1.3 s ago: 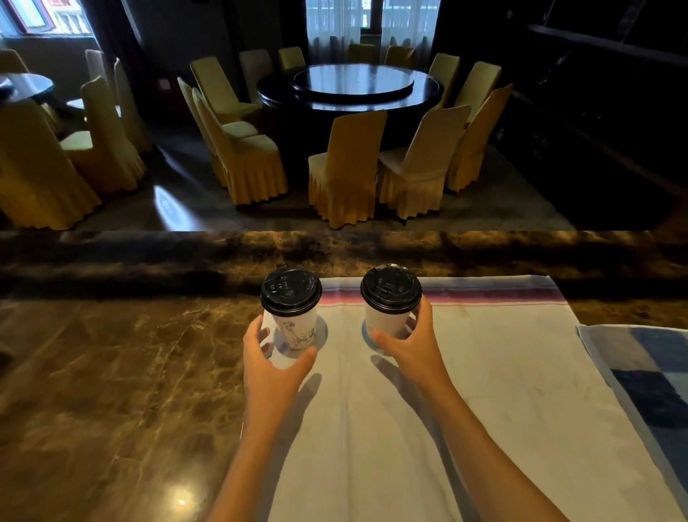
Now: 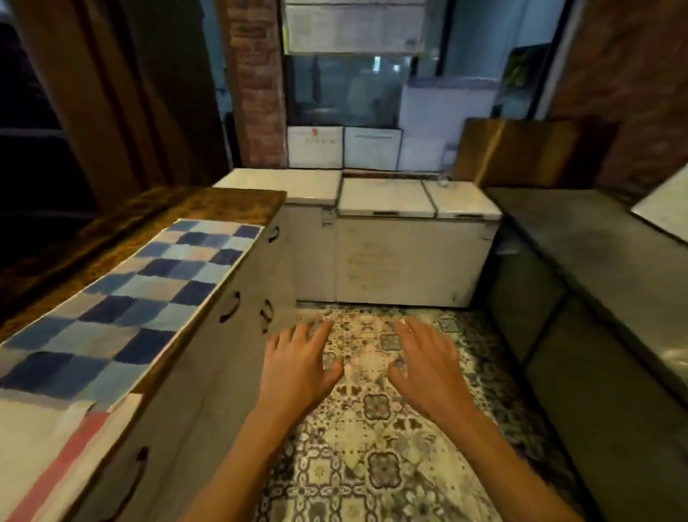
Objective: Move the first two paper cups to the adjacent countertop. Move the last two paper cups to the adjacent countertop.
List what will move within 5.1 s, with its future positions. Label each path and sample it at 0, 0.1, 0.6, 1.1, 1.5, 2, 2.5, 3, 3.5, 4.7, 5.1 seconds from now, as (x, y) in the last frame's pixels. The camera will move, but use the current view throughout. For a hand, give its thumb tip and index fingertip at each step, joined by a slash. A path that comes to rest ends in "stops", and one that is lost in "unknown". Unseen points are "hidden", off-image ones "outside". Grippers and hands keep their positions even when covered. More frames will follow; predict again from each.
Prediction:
left hand: (345, 358)/(332, 321) (418, 358)/(406, 319) outside outside unknown
right hand: (388, 363)/(395, 321) (461, 367)/(467, 327) outside outside unknown

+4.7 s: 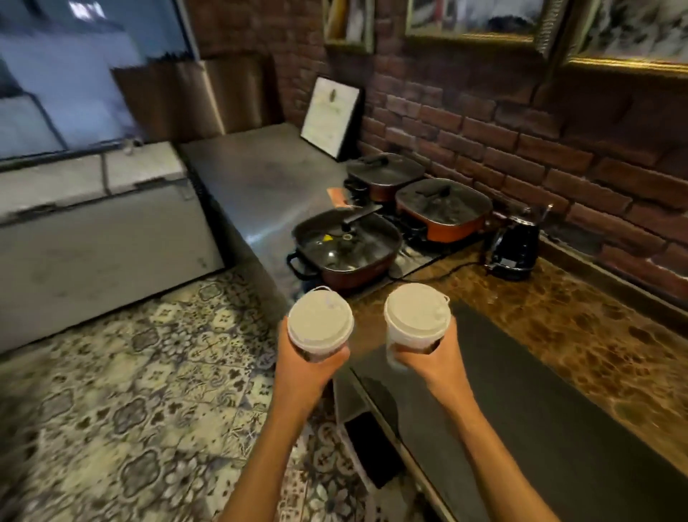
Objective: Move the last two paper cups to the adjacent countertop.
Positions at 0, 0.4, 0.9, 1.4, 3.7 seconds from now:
white paper cup with white lid: (319, 326) outside outside hidden hidden
white paper cup with white lid: (415, 322) (65, 356) outside hidden hidden
left hand: (348, 352)/(311, 310) outside unknown
right hand: (387, 357)/(423, 305) (34, 406)/(66, 329) outside unknown

